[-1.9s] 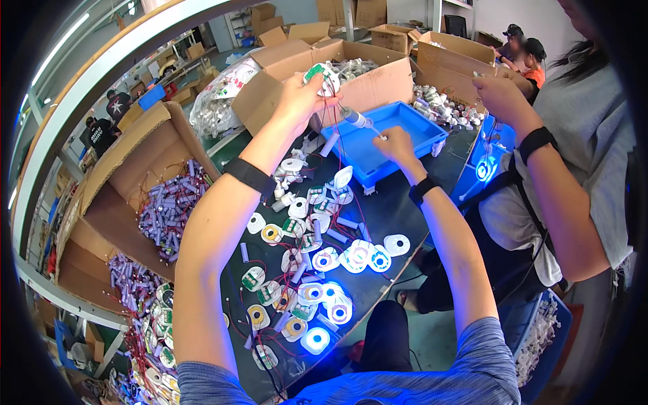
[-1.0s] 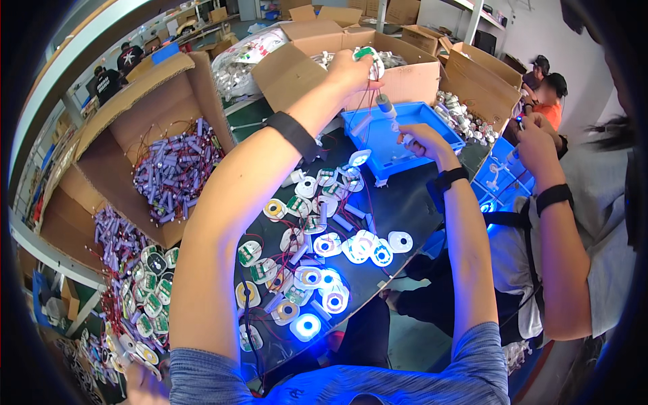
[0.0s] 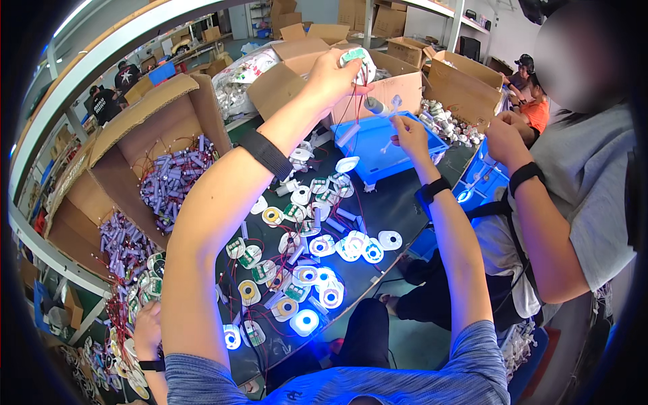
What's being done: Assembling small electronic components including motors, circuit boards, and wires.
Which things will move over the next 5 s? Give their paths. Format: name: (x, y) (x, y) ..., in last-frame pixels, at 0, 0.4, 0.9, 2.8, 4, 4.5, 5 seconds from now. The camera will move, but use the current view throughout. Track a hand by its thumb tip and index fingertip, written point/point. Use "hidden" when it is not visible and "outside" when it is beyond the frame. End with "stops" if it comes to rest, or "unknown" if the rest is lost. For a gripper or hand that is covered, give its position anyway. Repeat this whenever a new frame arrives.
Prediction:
wired circuit board and pump assembly: (357, 65) (358, 67) (355, 67) (351, 61) (346, 58) (345, 60) (339, 55)
left hand: (361, 58)/(360, 61) (363, 62)/(361, 63) (360, 62)/(357, 63) (359, 55)/(357, 58) (356, 51)/(353, 53) (351, 53)/(348, 56) (346, 47)/(345, 52)
right hand: (394, 117)/(391, 121) (394, 118)/(390, 122) (392, 116)/(388, 122) (393, 116)/(389, 121) (385, 122)/(382, 127) (390, 118)/(387, 125) (386, 134)/(381, 140)

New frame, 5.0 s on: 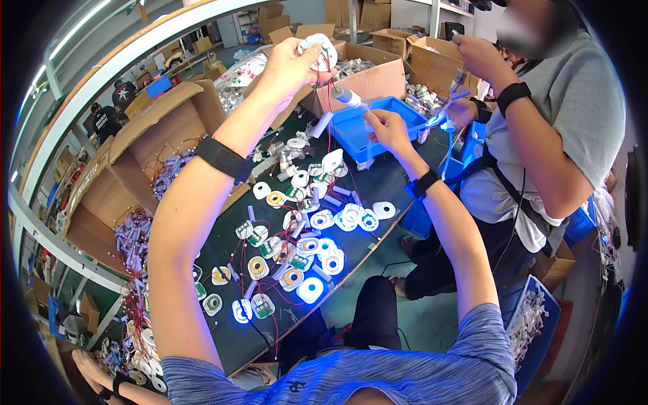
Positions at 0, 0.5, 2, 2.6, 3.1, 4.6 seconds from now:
wired circuit board and pump assembly: (319, 52) (344, 17) (349, 300) (430, 345) (510, 369) hidden
left hand: (320, 44)/(321, 48) (342, 5)/(352, 17) (331, 304)/(341, 286) (427, 350)/(431, 336) (452, 354)/(455, 346) (354, 341)/(354, 335)
right hand: (369, 115)/(366, 120) (432, 146)/(423, 142) (358, 353)/(349, 351) (413, 390)/(414, 383) (501, 386)/(493, 382) (447, 323)/(448, 316)

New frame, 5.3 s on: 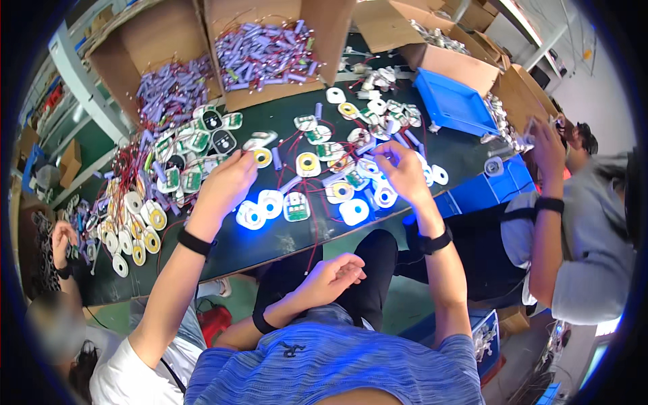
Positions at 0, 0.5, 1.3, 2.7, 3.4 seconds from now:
white disc with green circuit board and wires: (305, 123) (305, 123) (253, 115) (321, 245) (323, 249)
small pump motor with clear tubes: hidden hidden hidden (379, 76) (373, 87)
left hand: (357, 271)/(362, 266) (323, 268)/(330, 261) (292, 262)/(299, 254) (326, 245)/(329, 239) (325, 237)/(342, 234)
right hand: (377, 158)/(377, 152) (373, 123)/(389, 121) (256, 129)/(259, 130) (373, 94)/(371, 92) (378, 81)/(364, 84)

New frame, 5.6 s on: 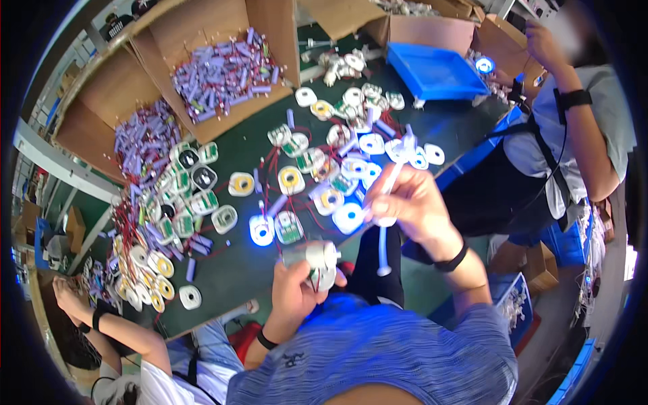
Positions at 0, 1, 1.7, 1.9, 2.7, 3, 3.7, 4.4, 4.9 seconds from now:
white disc with green circuit board and wires: (321, 273) (338, 274) (342, 276) (344, 279) (348, 285) (351, 288) (362, 276) (387, 263) (376, 245)
small pump motor with clear tubes: (312, 254) (333, 253) (336, 255) (338, 259) (340, 264) (342, 267) (354, 255) (393, 245) hidden
left hand: (306, 264)/(329, 251) (309, 252)/(342, 244) (316, 254)/(345, 243) (321, 259)/(348, 247) (328, 270)/(352, 255) (332, 273)/(356, 254) (361, 260)/(373, 250) (400, 272)/(398, 261) (379, 253)/(377, 224)
right hand: (376, 195)/(375, 187) (382, 251)/(382, 239) (376, 260)/(372, 249) (376, 263)/(372, 252) (375, 268)/(373, 259) (374, 273)/(373, 261) (387, 276)/(384, 256) (407, 234)/(394, 225) (421, 239)/(420, 233)

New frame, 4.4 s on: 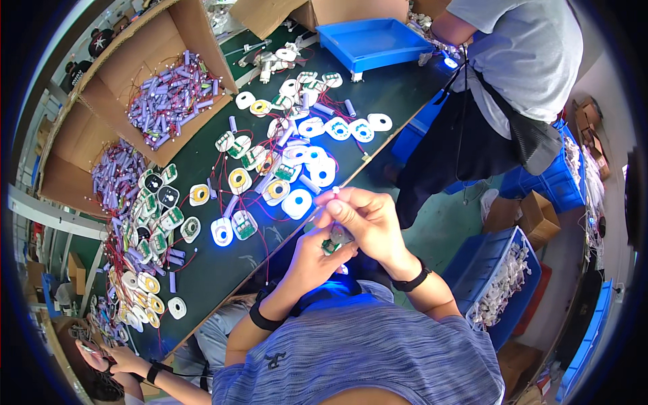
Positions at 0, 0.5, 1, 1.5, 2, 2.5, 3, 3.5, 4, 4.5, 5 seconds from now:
white disc with green circuit board and wires: (335, 241) (310, 224) (307, 227) (307, 225) (307, 222) (302, 226) (293, 230) (291, 228) (294, 230) (297, 228) (275, 225)
small pump motor with clear tubes: (330, 221) hidden hidden hidden hidden hidden hidden hidden (342, 237) (353, 234) (338, 244)
left hand: (351, 248)/(348, 237) (313, 231)/(309, 203) (312, 230)/(318, 228) (294, 223)/(303, 201) (297, 226)/(301, 206) (294, 233)/(293, 212) (288, 237)/(289, 216) (286, 234)/(289, 217) (293, 237)/(290, 218) (298, 235)/(295, 216) (271, 233)/(271, 217)
right hand: (331, 206)/(321, 200) (351, 208)/(349, 202) (332, 232)/(333, 226) (327, 231)/(328, 225) (320, 232)/(323, 225) (317, 233)/(319, 230) (311, 234)/(312, 227) (310, 233)/(309, 229) (316, 234)/(316, 231) (317, 239)/(320, 232) (298, 248)/(307, 231)

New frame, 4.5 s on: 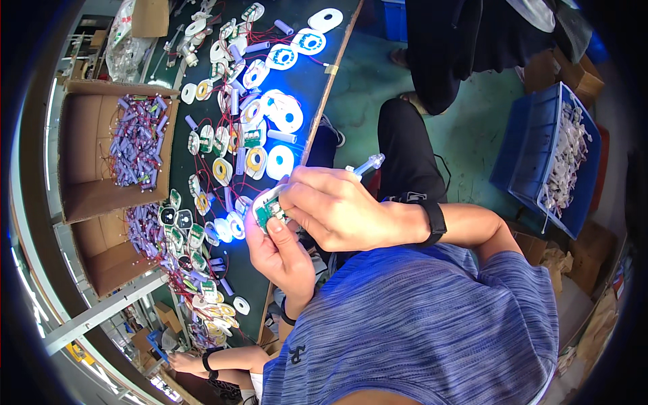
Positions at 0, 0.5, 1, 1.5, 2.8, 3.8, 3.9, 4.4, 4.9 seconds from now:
white disc with green circuit board and wires: (270, 209) (247, 218) (229, 207) (215, 193) (115, 47) (149, 6) (151, 2) (151, 2) outside
small pump motor with clear tubes: (342, 180) (333, 198) (298, 180) (316, 190) outside outside outside outside outside
left hand: (271, 218)/(264, 195) (242, 232)/(242, 207) (211, 223)/(209, 190) (185, 215)/(187, 164) (92, 61)/(117, 43) (133, 10)/(151, 2) (134, 8)/(152, 0) (136, 8)/outside outside
right hand: (296, 211)/(293, 203) (274, 237)/(272, 215) (361, 122)/(353, 115) (356, 174)/(325, 153) outside outside outside outside outside

